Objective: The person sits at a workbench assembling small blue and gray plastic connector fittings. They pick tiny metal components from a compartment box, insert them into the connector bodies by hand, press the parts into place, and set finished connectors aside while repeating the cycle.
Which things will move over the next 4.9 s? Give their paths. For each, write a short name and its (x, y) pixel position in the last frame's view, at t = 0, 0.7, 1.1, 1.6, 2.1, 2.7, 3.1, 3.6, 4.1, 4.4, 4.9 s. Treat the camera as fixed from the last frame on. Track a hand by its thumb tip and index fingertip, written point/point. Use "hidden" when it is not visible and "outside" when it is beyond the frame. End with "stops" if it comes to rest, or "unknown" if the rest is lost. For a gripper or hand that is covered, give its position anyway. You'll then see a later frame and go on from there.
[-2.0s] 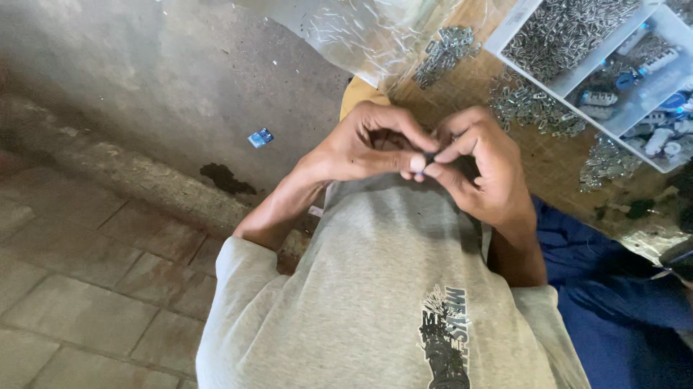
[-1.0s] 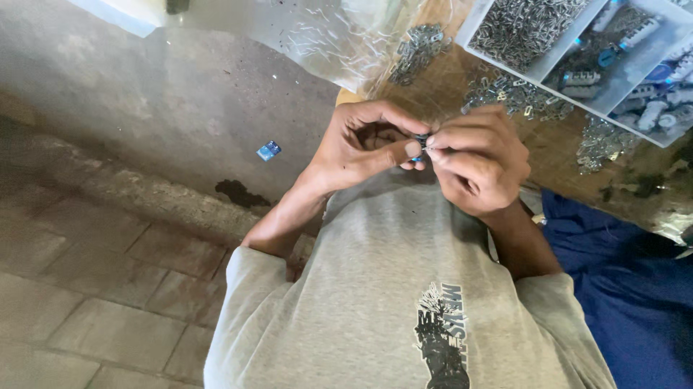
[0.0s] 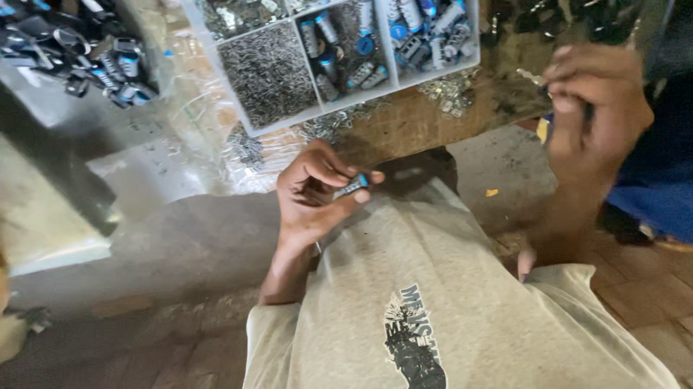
gray and blue cylindrical connector: (352, 186) (369, 180) hidden hidden hidden hidden hidden hidden hidden hidden hidden
black-headed metal key: (538, 80) (387, 173) hidden hidden hidden hidden hidden hidden hidden hidden hidden
gray and blue cylindrical connector: hidden hidden hidden hidden hidden (384, 62) (357, 59) (348, 76) (240, 110) (234, 111) (275, 100)
left hand: (366, 192)/(346, 181) (373, 184)/(365, 166) (323, 168)/(302, 154) (382, 80)/(385, 51) (385, 40)/(389, 26) (392, 55)/(383, 34) (355, 83)/(347, 69) (346, 94)/(337, 76) (252, 113)/(230, 106) (239, 118)/(215, 105) (275, 113)/(255, 86)
right hand: (535, 97)/(541, 74) (381, 192)/(380, 152) (590, 60)/(541, 27) (568, 42)/(588, 30) (649, 21)/outside (649, 16)/outside (644, 26)/outside (641, 27)/outside (513, 17)/outside (308, 85)/(317, 62) (295, 71)/(308, 64)

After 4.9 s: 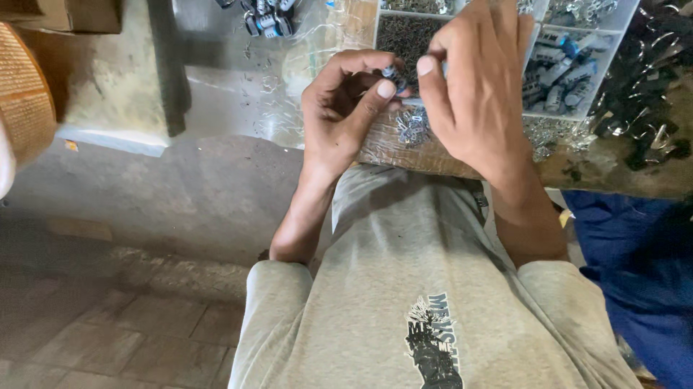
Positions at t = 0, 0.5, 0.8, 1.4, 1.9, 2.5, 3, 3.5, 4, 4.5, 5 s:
gray and blue cylindrical connector: (394, 78) (410, 84) (415, 83) (412, 92) (408, 90) (414, 94) (382, 77) (399, 79) (409, 83) (404, 83) (408, 95)
left hand: (388, 88)/(384, 58) (403, 88)/(407, 60) (409, 92)/(412, 69) (403, 95)/(408, 68) (399, 93)/(402, 67) (406, 98)/(408, 73) (371, 81)/(370, 65) (392, 85)/(390, 64) (400, 90)/(401, 65) (402, 91)/(404, 69) (400, 95)/(403, 68)
right hand: (429, 60)/(440, 59) (429, 79)/(432, 74) (426, 82)/(436, 81) (427, 77)/(438, 82) (414, 87)/(428, 84) (426, 88)/(433, 89) (431, 73)/(440, 57) (422, 65)/(434, 66) (424, 72)/(431, 74) (416, 86)/(430, 85) (422, 87)/(429, 85)

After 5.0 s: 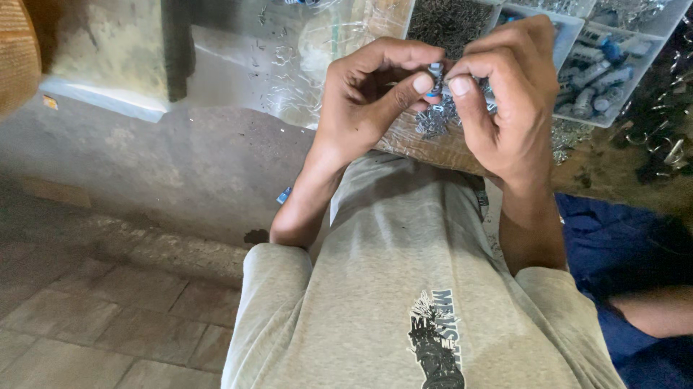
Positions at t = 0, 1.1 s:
right hand: (454, 74)/(461, 74) (613, 103)/(627, 85)

